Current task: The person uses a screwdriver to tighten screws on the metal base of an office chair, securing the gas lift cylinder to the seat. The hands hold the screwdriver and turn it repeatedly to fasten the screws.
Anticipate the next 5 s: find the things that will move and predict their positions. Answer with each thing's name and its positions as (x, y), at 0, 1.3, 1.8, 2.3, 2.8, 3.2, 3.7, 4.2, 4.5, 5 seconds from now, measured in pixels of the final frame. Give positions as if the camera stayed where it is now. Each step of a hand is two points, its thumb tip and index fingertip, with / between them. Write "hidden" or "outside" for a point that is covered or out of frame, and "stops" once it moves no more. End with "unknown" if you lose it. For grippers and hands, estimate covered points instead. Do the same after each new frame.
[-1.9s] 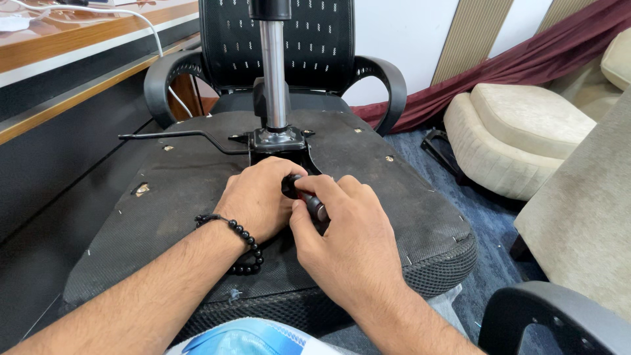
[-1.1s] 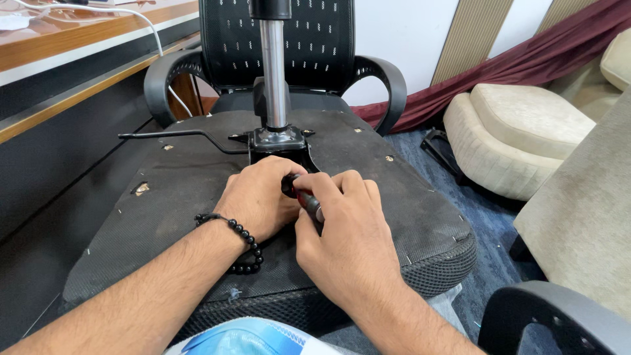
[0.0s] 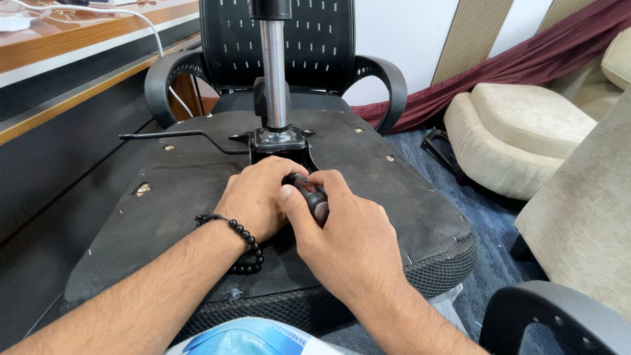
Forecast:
red and black screwdriver: (310, 194) (308, 204) (309, 195) (312, 195) (309, 193) (307, 198) (311, 197) (318, 193) (317, 191) (350, 171)
left hand: (299, 202)/(302, 179) (303, 197)/(304, 182) (305, 199)/(302, 179) (298, 200)/(304, 175) (301, 201)/(303, 174) (301, 202)/(303, 183) (306, 204)/(304, 174) (308, 196)/(303, 173) (311, 198)/(300, 167) (315, 195)/(274, 161)
right hand: (294, 203)/(315, 198) (291, 203)/(298, 178) (298, 203)/(319, 200) (293, 198)/(327, 188) (293, 202)/(317, 177) (294, 209)/(307, 183) (292, 195)/(313, 190) (301, 182)/(323, 176) (302, 183)/(320, 175) (362, 172)/(394, 144)

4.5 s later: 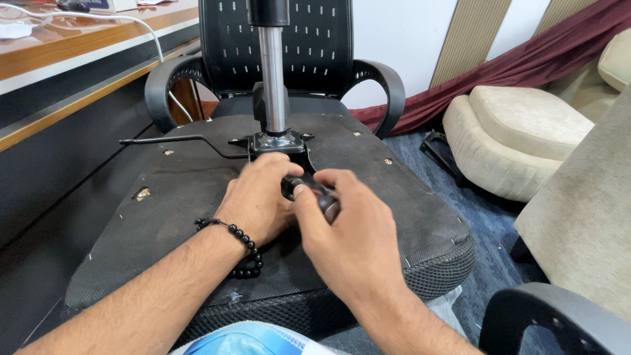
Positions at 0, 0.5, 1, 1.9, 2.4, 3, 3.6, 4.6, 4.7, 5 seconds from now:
red and black screwdriver: (314, 194) (347, 175) (341, 178) (312, 176) (279, 157) (251, 138) (272, 135) (294, 161) (292, 162) (300, 157)
left hand: (309, 201)/(299, 170) (313, 198)/(273, 165) (290, 212)/(258, 177) (275, 201)/(269, 191) (263, 193)/(261, 187) (260, 189)/(264, 181) (264, 186)/(264, 183) (268, 192)/(265, 194) (267, 194)/(266, 194) (273, 192)/(267, 191)
right hand: (300, 187)/(318, 178) (358, 175)/(390, 147) (348, 179)/(381, 145) (313, 182)/(340, 154) (240, 156)/(262, 152) (241, 159)/(259, 137) (247, 140)/(279, 119) (261, 132)/(274, 150) (261, 135)/(274, 150) (270, 134)/(286, 143)

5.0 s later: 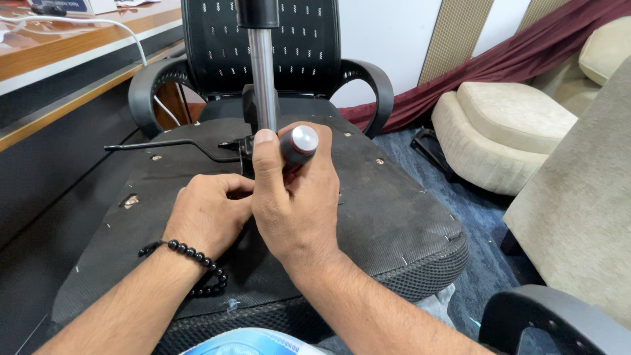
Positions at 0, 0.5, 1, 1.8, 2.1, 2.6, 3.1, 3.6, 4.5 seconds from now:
red and black screwdriver: (294, 160) (294, 158) (286, 164) (250, 138) (270, 131) (270, 146) (271, 137) (257, 161) (251, 191)
left hand: (266, 195)/(260, 194) (264, 196)/(262, 191) (261, 200)/(260, 194) (264, 195)/(255, 202) (266, 192)/(262, 191) (256, 192)/(254, 196) (266, 187)/(258, 195) (269, 192)/(252, 205) (265, 207)/(254, 197)
right hand: (262, 138)/(279, 146) (261, 139)/(292, 145) (251, 139)/(284, 139) (228, 155)/(257, 147) (258, 149)/(270, 126) (234, 143)/(261, 121) (244, 143)/(266, 114) (217, 166)/(273, 155) (207, 177)/(243, 171)

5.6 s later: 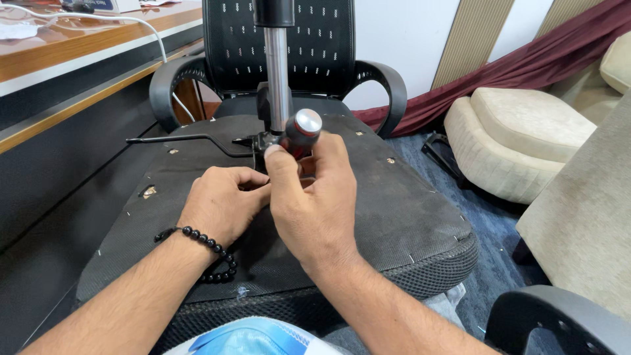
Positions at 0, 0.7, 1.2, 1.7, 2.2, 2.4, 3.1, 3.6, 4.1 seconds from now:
red and black screwdriver: (297, 144) (239, 163) (291, 125) (315, 141) (310, 141) (329, 132) (315, 135) (327, 159) (323, 172)
left hand: (278, 188)/(270, 191) (262, 185)/(254, 184) (275, 181)/(275, 185) (288, 186)/(276, 190) (287, 187)/(274, 191) (287, 195)/(277, 180) (305, 185)/(309, 181) (306, 195)/(297, 205) (308, 196)/(306, 193)
right hand: (274, 152)/(284, 147) (218, 176)/(249, 145) (269, 140)/(286, 130) (282, 141)/(299, 150) (278, 143)/(305, 148) (301, 135)/(318, 139) (295, 147)/(330, 116) (301, 151)/(311, 153) (300, 159)/(315, 154)

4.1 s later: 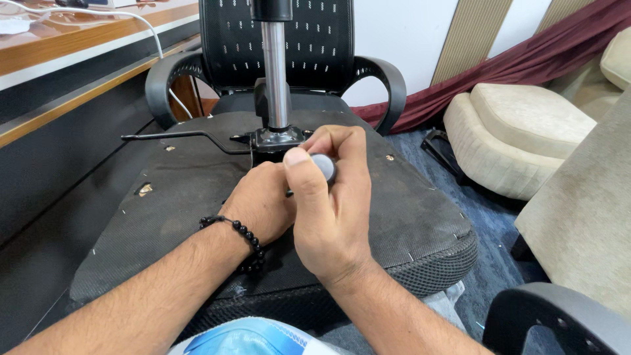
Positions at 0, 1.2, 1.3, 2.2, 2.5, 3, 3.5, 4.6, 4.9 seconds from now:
red and black screwdriver: (320, 171) (312, 124) (313, 118) (300, 131) (308, 123) (307, 128) (312, 127) (319, 117) (313, 124)
left hand: (305, 195)/(303, 192) (309, 191)/(308, 187) (313, 186)/(318, 174) (304, 176)/(304, 180) (306, 177)/(307, 177) (307, 184)/(301, 183) (301, 180)/(303, 184) (301, 176)/(307, 172) (302, 176)/(307, 173)
right hand: (297, 158)/(312, 153) (295, 138)/(315, 117) (308, 136)/(326, 112) (281, 144)/(310, 133) (294, 143)/(308, 127) (291, 143)/(316, 134) (297, 145)/(323, 135) (311, 140)/(321, 130) (299, 145)/(326, 135)

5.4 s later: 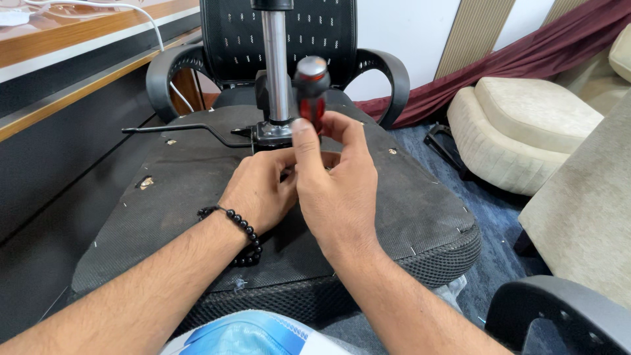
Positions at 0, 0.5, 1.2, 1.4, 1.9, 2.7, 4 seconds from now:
red and black screwdriver: (312, 106) (302, 117) (301, 106) (300, 105) (296, 105) (291, 120) (289, 128)
left hand: (304, 167)/(309, 167) (306, 172)/(307, 171) (309, 168)/(312, 165) (305, 169)/(308, 168) (305, 169)/(308, 170) (303, 172)/(303, 167) (294, 172)/(289, 184)
right hand: (302, 130)/(317, 122) (286, 134)/(309, 131) (293, 130)/(310, 124) (299, 123)/(307, 113) (296, 127)/(309, 116) (284, 137)/(310, 128) (273, 141)/(292, 125)

